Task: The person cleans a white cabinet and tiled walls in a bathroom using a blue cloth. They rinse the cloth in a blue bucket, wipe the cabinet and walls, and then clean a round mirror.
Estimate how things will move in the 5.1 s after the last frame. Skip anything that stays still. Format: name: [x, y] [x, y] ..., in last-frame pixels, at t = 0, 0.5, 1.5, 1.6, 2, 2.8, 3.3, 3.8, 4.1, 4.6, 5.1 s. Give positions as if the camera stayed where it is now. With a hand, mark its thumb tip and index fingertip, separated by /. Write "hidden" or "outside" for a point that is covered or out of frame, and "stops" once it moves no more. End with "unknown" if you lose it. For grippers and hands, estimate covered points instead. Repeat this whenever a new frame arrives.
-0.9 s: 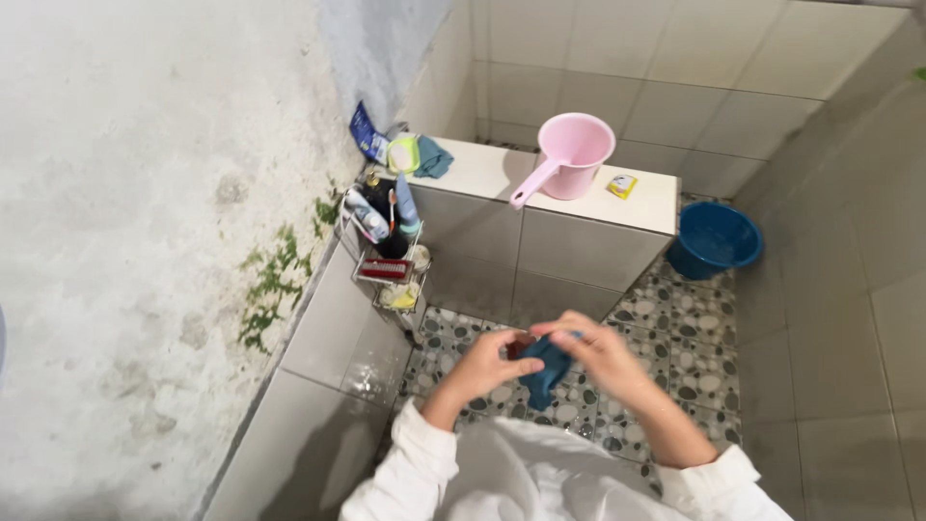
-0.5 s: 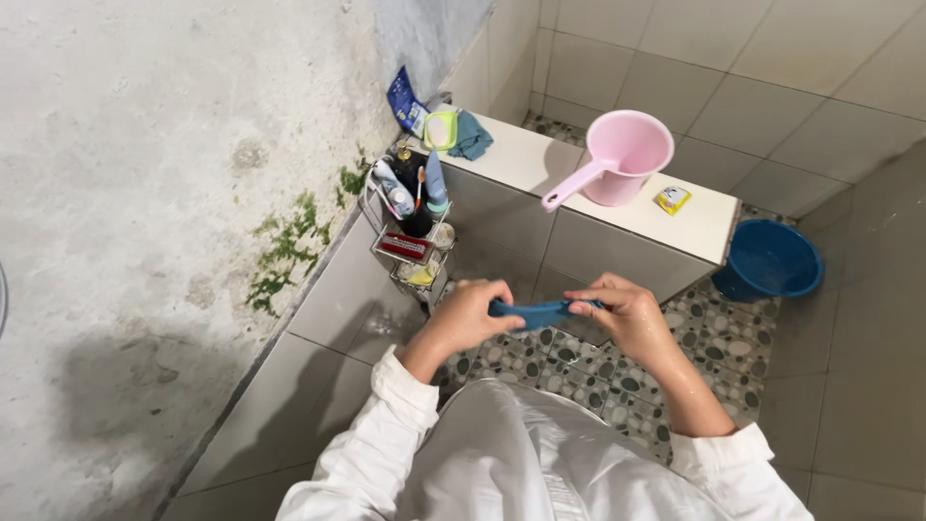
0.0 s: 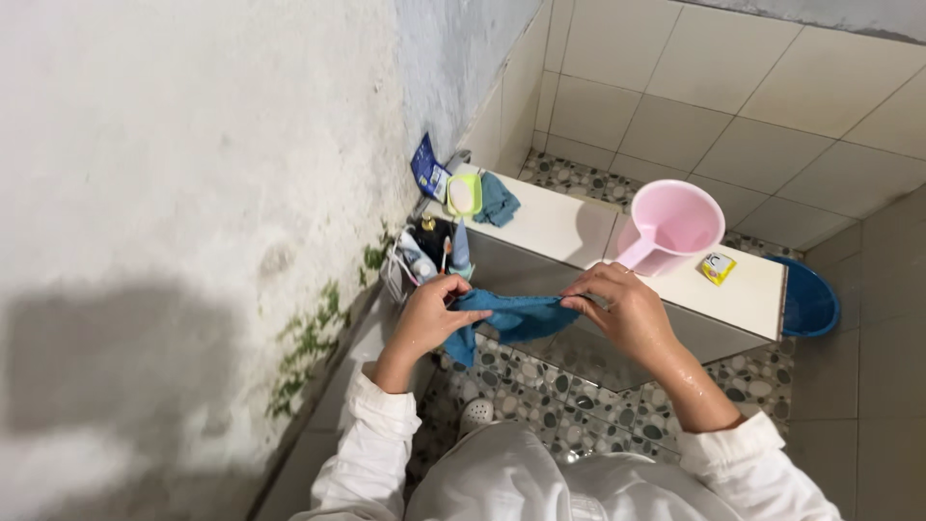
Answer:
blue cleaning cloth: [514, 316] [479, 291] [21, 366] [19, 347] outside outside [97, 316] outside [120, 432] [338, 405] [502, 354]
left hand: [489, 315]/[468, 303] [440, 274]/[434, 270] outside outside outside outside outside outside outside [145, 475]/[151, 430] [480, 330]/[476, 323]
right hand: [565, 303]/[570, 291] [553, 267]/[546, 270] [4, 385]/outside outside outside outside [50, 460]/[25, 414] outside [166, 449]/[142, 430] [357, 341]/[313, 350] [532, 338]/[529, 318]

